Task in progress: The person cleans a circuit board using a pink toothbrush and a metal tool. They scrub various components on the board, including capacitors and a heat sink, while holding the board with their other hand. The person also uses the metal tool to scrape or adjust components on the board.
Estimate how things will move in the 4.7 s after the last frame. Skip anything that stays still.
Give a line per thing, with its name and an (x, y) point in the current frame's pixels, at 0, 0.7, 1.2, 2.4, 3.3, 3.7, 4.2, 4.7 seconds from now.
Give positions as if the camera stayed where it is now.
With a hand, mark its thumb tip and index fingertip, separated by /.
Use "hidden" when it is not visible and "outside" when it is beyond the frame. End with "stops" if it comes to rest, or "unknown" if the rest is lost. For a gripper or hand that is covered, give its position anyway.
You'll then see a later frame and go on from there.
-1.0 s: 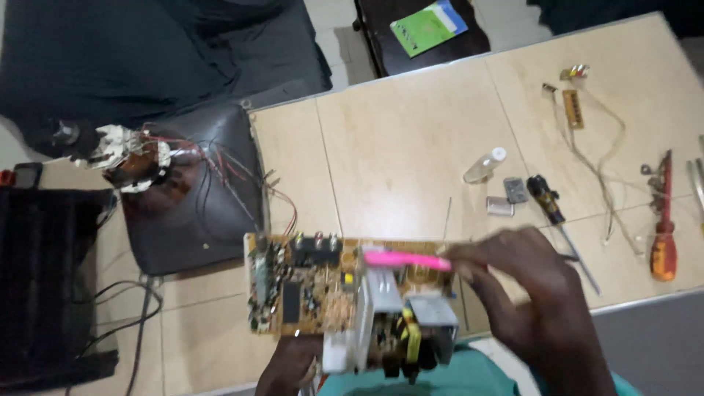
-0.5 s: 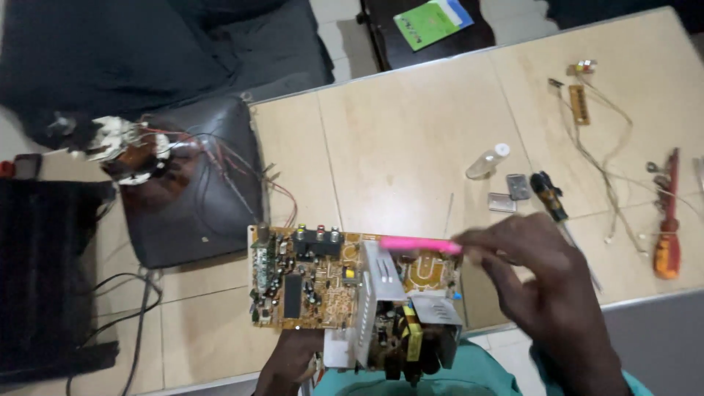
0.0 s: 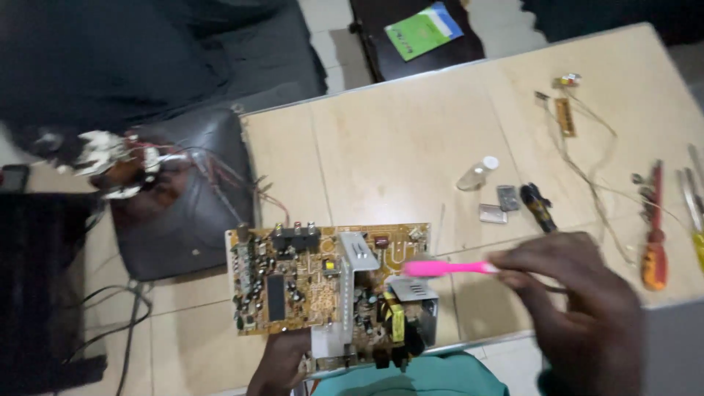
circuit board with heat sink: hidden (335, 291) (347, 316) (350, 317) (342, 311) (341, 318) (345, 275) (344, 270)
pink toothbrush: (475, 267) (387, 290) (421, 199) (379, 228) (394, 215) (454, 197) (517, 264) (506, 283)
right hand: (492, 274)/(488, 263) (417, 282)/(408, 269) (455, 196)/(438, 186) (403, 214)/(393, 213) (442, 204)/(425, 192) (452, 230)/(434, 225) (459, 249)/(429, 257) (454, 265)/(451, 297)

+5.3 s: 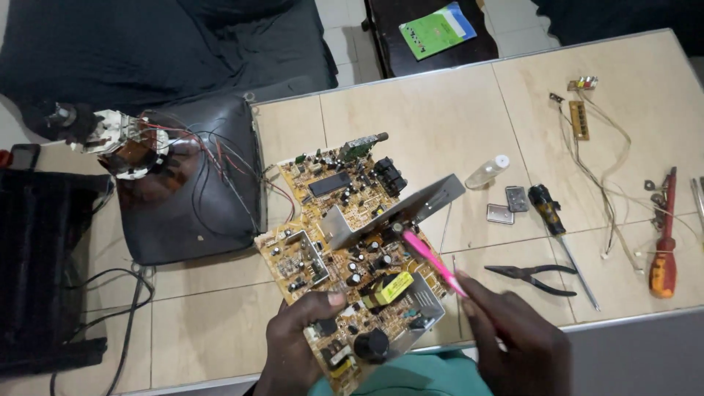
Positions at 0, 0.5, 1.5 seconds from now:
pink toothbrush: (449, 279) (445, 288) (473, 291)
left hand: (336, 312)/(338, 293) (332, 320)/(330, 303) (307, 337)/(310, 314)
right hand: (470, 298)/(463, 270) (463, 305)/(454, 276) (491, 317)/(489, 289)

